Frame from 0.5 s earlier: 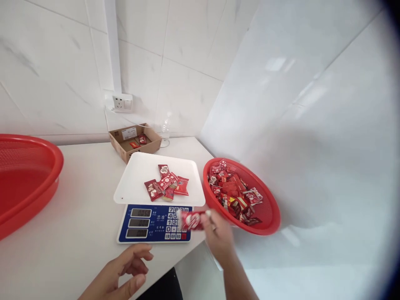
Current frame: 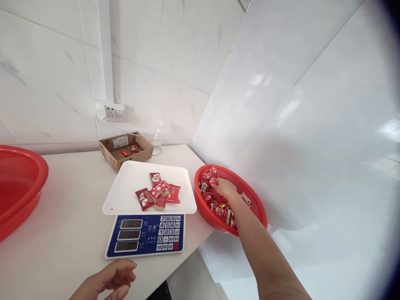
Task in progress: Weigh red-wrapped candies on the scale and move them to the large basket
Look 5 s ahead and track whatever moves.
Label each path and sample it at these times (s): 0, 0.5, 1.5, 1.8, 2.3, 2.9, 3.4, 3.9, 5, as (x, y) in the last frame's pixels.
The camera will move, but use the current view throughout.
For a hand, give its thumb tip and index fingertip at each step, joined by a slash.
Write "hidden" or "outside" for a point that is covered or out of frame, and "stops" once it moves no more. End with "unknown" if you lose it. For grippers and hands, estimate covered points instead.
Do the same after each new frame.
small dark red candy: (155, 178) (155, 178) (155, 178) (155, 178) (155, 178) (155, 178) (155, 178) (155, 178) (164, 176)
dark red candy with cream print: (144, 198) (144, 198) (144, 198) (144, 198) (144, 198) (144, 198) (144, 198) (144, 198) (152, 197)
red candy with white dots: (159, 190) (159, 190) (159, 190) (159, 190) (159, 190) (161, 187) hidden hidden (38, 210)
small pink and gold candy: (160, 203) (160, 203) (160, 203) (160, 203) (160, 203) (161, 201) hidden hidden (57, 191)
small red-orange candy: hidden (194, 175) (165, 191) (165, 191) (165, 191) (163, 187) (162, 183) hidden (69, 199)
right hand: (213, 185)/(215, 186) (193, 175)/(191, 171) (203, 202)/(205, 202) (204, 203)/(205, 203) (203, 203)/(204, 204) stops

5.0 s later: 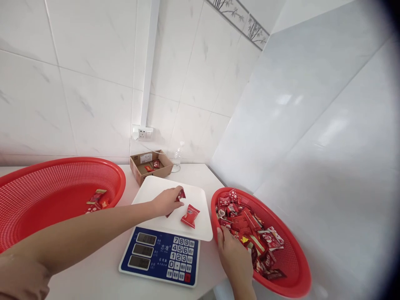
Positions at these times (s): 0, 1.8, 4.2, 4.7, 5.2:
left hand: (184, 205)/(184, 197) (125, 206)/(132, 186) (132, 223)/(138, 203) stops

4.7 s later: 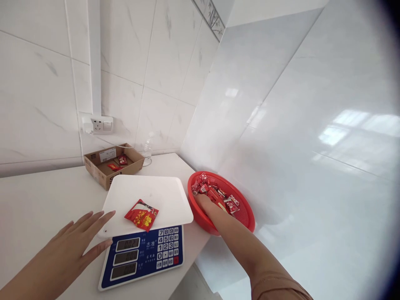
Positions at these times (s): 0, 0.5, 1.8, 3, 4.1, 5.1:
pink and gold candy: hidden hidden (163, 189) hidden (167, 198) (167, 198)
left hand: (106, 238)/(111, 213) (107, 239)/(112, 213) (107, 240)/(113, 214) (107, 242)/(113, 215) (89, 217)/(98, 211) (99, 221)/(97, 222)

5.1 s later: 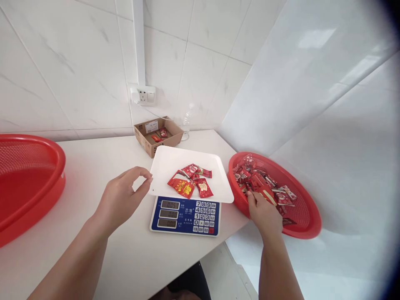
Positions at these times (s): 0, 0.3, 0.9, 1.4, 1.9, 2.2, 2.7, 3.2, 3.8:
large red and yellow candy packet: (181, 185) (181, 185) (181, 185) (181, 185) (185, 185) (160, 171) (126, 174) stops
red candy with white round logo: (191, 170) (191, 170) (191, 170) (191, 170) (191, 170) (191, 170) (195, 171) (181, 160) (85, 200)
left hand: (148, 180)/(147, 181) (136, 174)/(133, 165) unknown

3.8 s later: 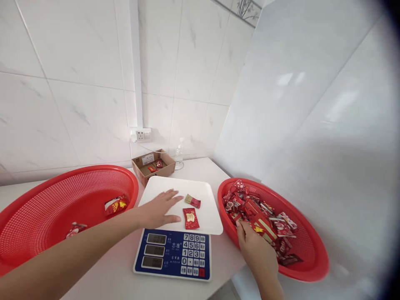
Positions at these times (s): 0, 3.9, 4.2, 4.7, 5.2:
plain red candy packet: hidden (246, 183) (181, 191) (191, 207) (191, 206)
dark red candy with white picture: hidden (255, 184) (194, 189) (204, 204) (176, 207)
right hand: (239, 226)/(238, 227) (246, 188)/(244, 189) (185, 191)/(187, 191) (201, 204)/(202, 203) (194, 207)/(192, 202)

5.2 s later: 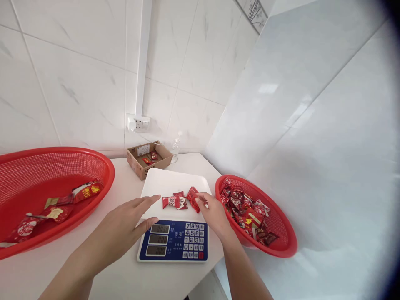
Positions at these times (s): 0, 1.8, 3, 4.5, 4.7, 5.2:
small red and white candy: hidden hidden (188, 198) (182, 185) stops
left hand: (154, 214)/(158, 196) (153, 219)/(156, 199) (154, 222)/(161, 203) stops
right hand: (196, 199)/(193, 195) (251, 238)/(247, 223) (183, 204)/(183, 194) (195, 211)/(188, 206) (195, 214)/(190, 205) (190, 217)/(186, 207)

